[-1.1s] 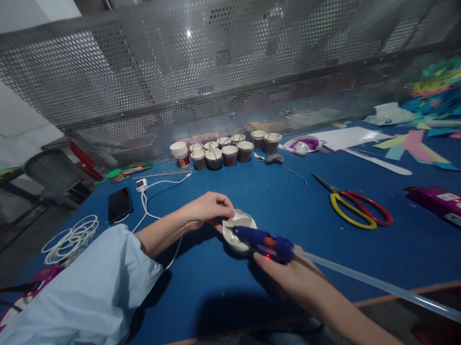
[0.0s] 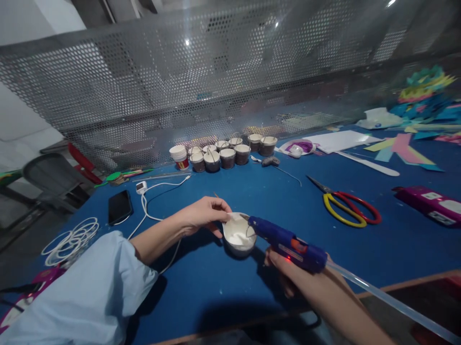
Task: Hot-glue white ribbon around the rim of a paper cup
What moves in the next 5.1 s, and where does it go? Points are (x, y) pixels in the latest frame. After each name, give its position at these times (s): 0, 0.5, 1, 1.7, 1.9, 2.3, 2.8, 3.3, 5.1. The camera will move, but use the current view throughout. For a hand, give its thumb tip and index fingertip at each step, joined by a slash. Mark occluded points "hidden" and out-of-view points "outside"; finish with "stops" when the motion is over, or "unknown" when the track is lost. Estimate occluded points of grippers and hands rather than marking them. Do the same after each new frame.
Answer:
paper cup with white ribbon trim: (239, 236) (239, 234) (242, 239) (251, 241) (252, 242) (247, 240) (252, 238) (250, 244) (254, 244)
blue hot glue gun: (290, 245) (295, 247) (299, 250) (318, 238) (320, 236) (311, 214) (309, 221) (312, 226) (277, 198)
left hand: (232, 220)/(232, 218) (232, 225)/(232, 219) (227, 227)/(232, 221) (244, 233)/(238, 219) (242, 233)/(239, 222) (239, 222)/(242, 213) (243, 222)/(239, 229) (242, 231)/(242, 231) (265, 274)/(247, 229)
right hand: (270, 247)/(271, 261) (271, 245)/(270, 259) (277, 249)/(275, 263) (294, 238)/(290, 251) (295, 237)/(291, 250) (296, 220)/(295, 233) (294, 225)/(293, 237) (294, 229)/(295, 242) (269, 201)/(272, 202)

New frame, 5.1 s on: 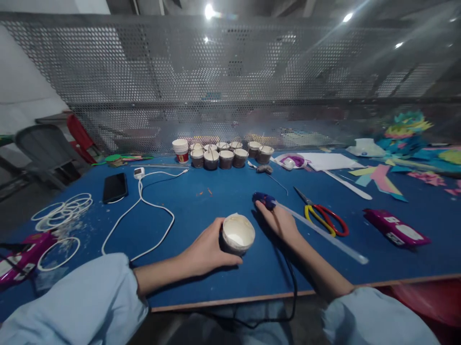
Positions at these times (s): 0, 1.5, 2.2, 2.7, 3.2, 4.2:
paper cup with white ribbon trim: (238, 236) (237, 252) (236, 248) stops
left hand: (243, 261)/(234, 223) (232, 229)/(231, 235) (231, 230)/(230, 229) (226, 232)/(233, 228) (217, 240)/(234, 234) (217, 259)/(230, 264)
right hand: (258, 202)/(260, 204) (248, 230)/(246, 244) (246, 227)/(244, 240) (244, 230)/(240, 236) (239, 229)/(235, 233) (249, 266)/(239, 259)

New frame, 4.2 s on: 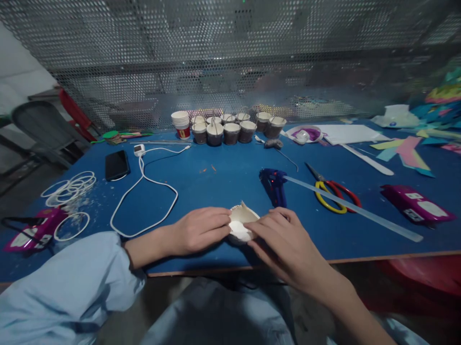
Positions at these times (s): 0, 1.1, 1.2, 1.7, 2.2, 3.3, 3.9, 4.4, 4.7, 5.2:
paper cup with white ribbon trim: (242, 223) (243, 218) (242, 217) (240, 218) (241, 216) (238, 211) (233, 224) (227, 224) (227, 218) (230, 219)
left hand: (222, 234)/(235, 238) (232, 229)/(233, 230) (231, 231)/(231, 234) (228, 236)/(232, 235) (238, 232)/(230, 233) (239, 231)/(243, 233) (224, 229)/(226, 234) (220, 236)/(220, 236) (220, 231)/(223, 232) (220, 232)/(223, 233)
right hand: (255, 240)/(245, 234) (251, 232)/(245, 239) (252, 230)/(242, 237) (250, 238)/(244, 238) (254, 241)/(245, 238) (253, 219)/(251, 230) (248, 228)/(236, 231) (237, 231)/(234, 236) (241, 226)/(234, 233) (244, 241)/(236, 242)

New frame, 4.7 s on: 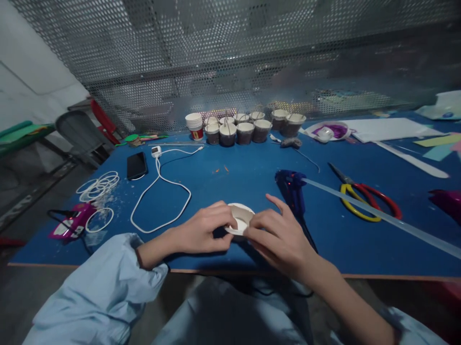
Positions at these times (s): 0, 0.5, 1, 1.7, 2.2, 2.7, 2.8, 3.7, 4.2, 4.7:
paper cup with white ribbon trim: (240, 221) (243, 222) (246, 221) (245, 224) (247, 224) (241, 229) (241, 228) (238, 237) (236, 244) (233, 245)
left hand: (232, 234)/(235, 235) (233, 235)/(235, 236) (240, 236)/(246, 222) (249, 244)/(246, 243) (246, 247)/(250, 240) (233, 205)/(234, 209) (236, 205)/(236, 212) (229, 216)/(231, 222) (230, 219)/(229, 224) (227, 213)/(233, 225)
right hand: (254, 230)/(247, 236) (257, 246)/(249, 246) (265, 238)/(256, 238) (260, 218)/(262, 225) (262, 210)/(265, 230) (257, 215)/(261, 228) (262, 210)/(260, 217) (245, 218)/(245, 228) (240, 223)/(239, 228) (241, 222)/(247, 234)

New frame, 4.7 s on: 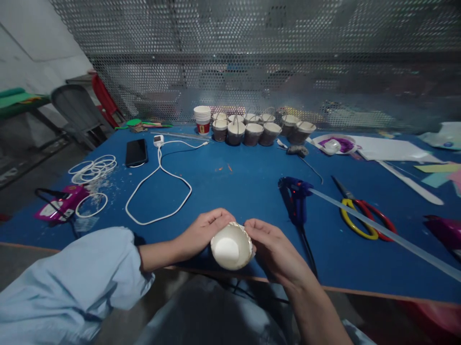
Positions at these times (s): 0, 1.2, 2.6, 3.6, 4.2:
left hand: (230, 214)/(233, 226) (241, 274)/(227, 219) (209, 245)/(215, 217) (221, 259)/(211, 210) (217, 262)/(230, 256)
right hand: (244, 225)/(248, 237) (237, 241)/(233, 215) (236, 266)/(243, 225) (244, 290)/(278, 247) (235, 268)/(226, 253)

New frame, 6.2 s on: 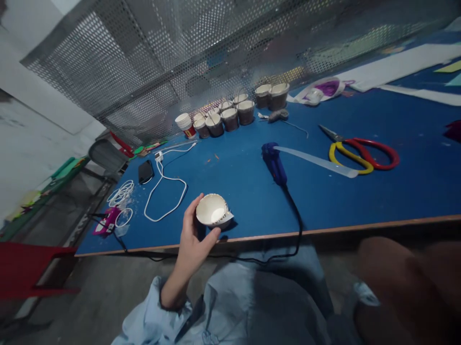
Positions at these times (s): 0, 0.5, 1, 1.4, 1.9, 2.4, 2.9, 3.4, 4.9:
paper cup with white ribbon trim: (212, 213) (212, 214) (211, 214) (212, 213) (215, 212) (204, 207) (207, 207) (209, 208) (210, 212)
left hand: (217, 226)/(200, 199) (220, 223)/(202, 198) (222, 223)/(197, 203) (220, 222)/(200, 199) (223, 225)/(205, 195) (205, 222)/(204, 203) (202, 217)/(200, 216) (204, 221)/(202, 219) (215, 217)/(212, 210)

